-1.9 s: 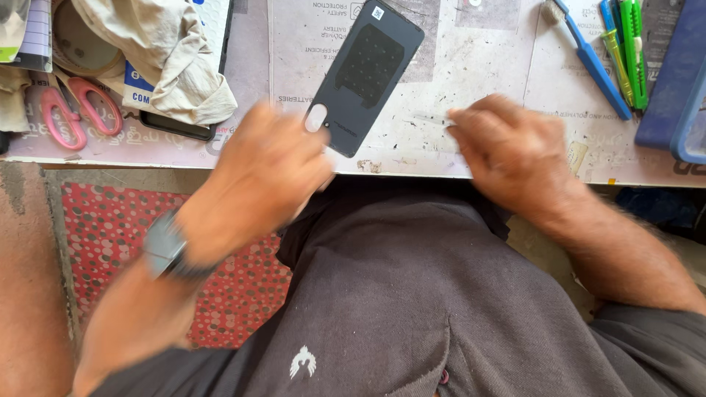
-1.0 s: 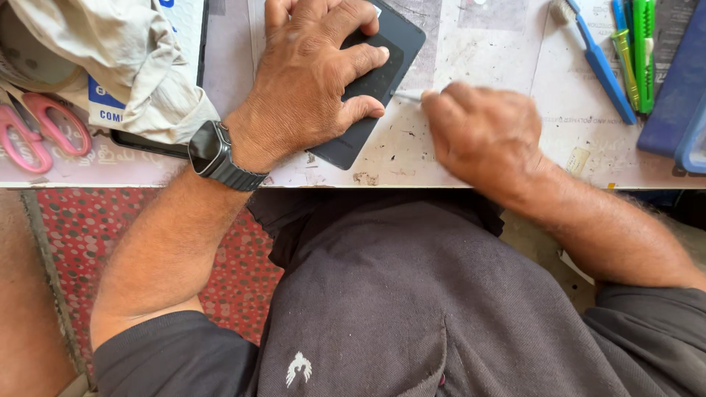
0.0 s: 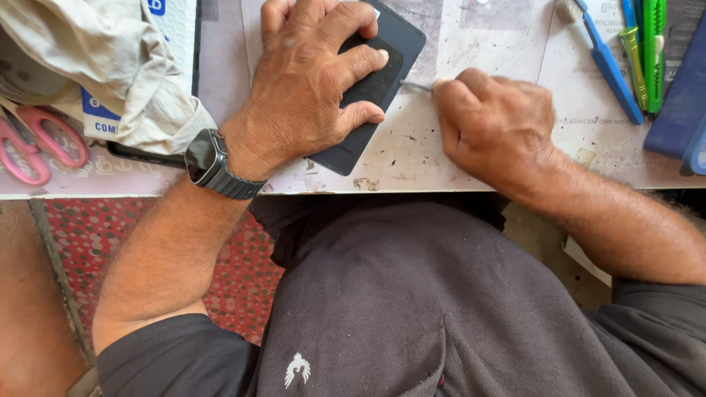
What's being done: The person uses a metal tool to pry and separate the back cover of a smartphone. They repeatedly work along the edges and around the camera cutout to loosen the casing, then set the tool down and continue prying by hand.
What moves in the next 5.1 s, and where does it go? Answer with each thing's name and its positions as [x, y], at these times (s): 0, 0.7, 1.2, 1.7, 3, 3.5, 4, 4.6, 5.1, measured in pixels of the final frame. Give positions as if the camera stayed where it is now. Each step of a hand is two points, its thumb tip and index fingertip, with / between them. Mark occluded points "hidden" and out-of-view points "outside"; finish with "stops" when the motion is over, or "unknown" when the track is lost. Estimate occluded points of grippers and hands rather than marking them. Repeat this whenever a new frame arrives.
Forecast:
metal tweezers: [425, 88] [442, 66] [452, 71] [425, 81] [426, 83] [415, 99] [431, 64] [435, 66] [433, 75]
left hand: [378, 120]/[375, 69] [374, 124]/[374, 70] [381, 121]/[373, 83] [378, 108]/[395, 57] stops
right hand: [439, 103]/[443, 106] [450, 85]/[452, 89] [456, 81]/[462, 78] [443, 94]/[440, 76] [439, 96]/[438, 90] [434, 83]/[440, 93] [444, 74]/[454, 92] [446, 73]/[455, 90] [452, 70]/[460, 88]

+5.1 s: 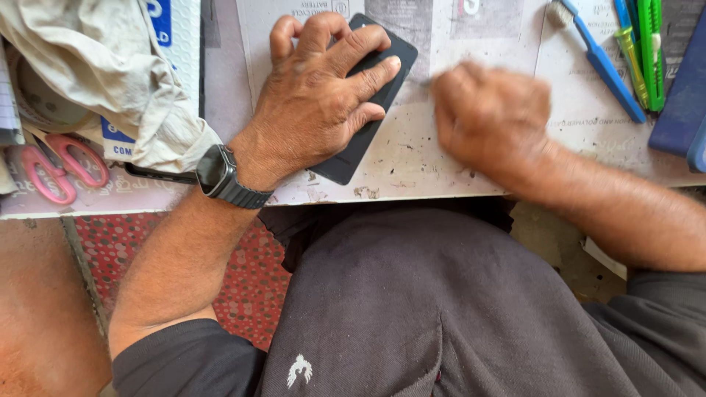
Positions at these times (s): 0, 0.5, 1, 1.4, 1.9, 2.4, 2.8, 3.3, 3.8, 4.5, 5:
dark phone back cover: [360, 98] [356, 97] [354, 98] [349, 96] [346, 97] [348, 95] [348, 97] [346, 93] [348, 96] [340, 94] [341, 94]
metal tweezers: [426, 83] [427, 65] [448, 92] [422, 66] [434, 92] [450, 136] [405, 103] [429, 77] [420, 79] [408, 82] [419, 66]
left hand: [374, 117]/[388, 69] [374, 117]/[387, 71] [371, 114]/[382, 71] [372, 106]/[364, 74] [373, 103]/[363, 73] [366, 96]/[364, 75] [366, 99]/[363, 80] [367, 100]/[364, 78] [366, 101]/[362, 79] [360, 95]/[358, 74] [363, 96]/[362, 74]
right hand: [444, 77]/[453, 94] [438, 78]/[452, 96] [445, 91]/[459, 94] [414, 74]/[417, 61] [432, 93]/[448, 91] [456, 148]/[458, 132] [415, 107]/[425, 110] [432, 90]/[445, 100] [409, 114]/[406, 75] [424, 86]/[422, 79] [424, 81]/[428, 81]

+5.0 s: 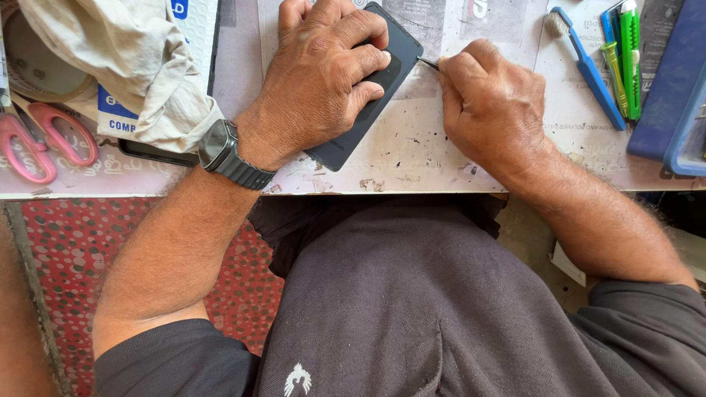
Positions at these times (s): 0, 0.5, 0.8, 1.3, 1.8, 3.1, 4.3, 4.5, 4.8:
metal tweezers: [435, 65] [422, 92] [416, 95] [430, 76] [460, 43] [436, 72] [435, 72] [425, 89] [425, 85]
right hand: [439, 79]/[443, 79] [435, 91]/[438, 98] [437, 94]/[438, 100] [436, 93]/[436, 97] [463, 58]/[469, 66] [445, 81]/[451, 84] [448, 78]/[453, 87] [447, 84]/[452, 88] [443, 91]/[444, 93]

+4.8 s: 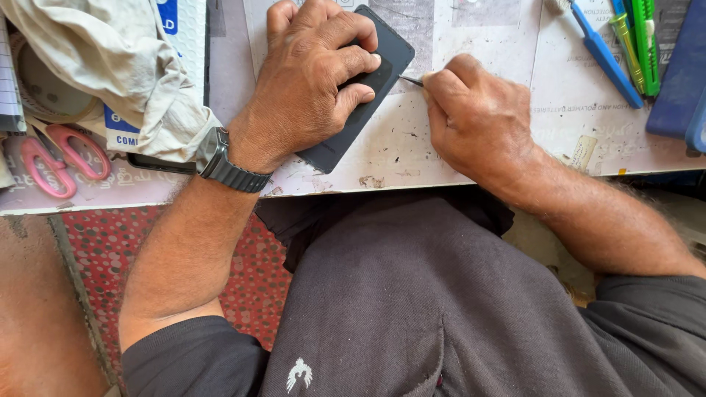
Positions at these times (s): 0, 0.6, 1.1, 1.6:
metal tweezers: [418, 82] [428, 90] [420, 90] [435, 69]
right hand: [436, 87]/[438, 89] [439, 102]/[440, 92] [437, 87]/[438, 89] [448, 71]/[450, 87]

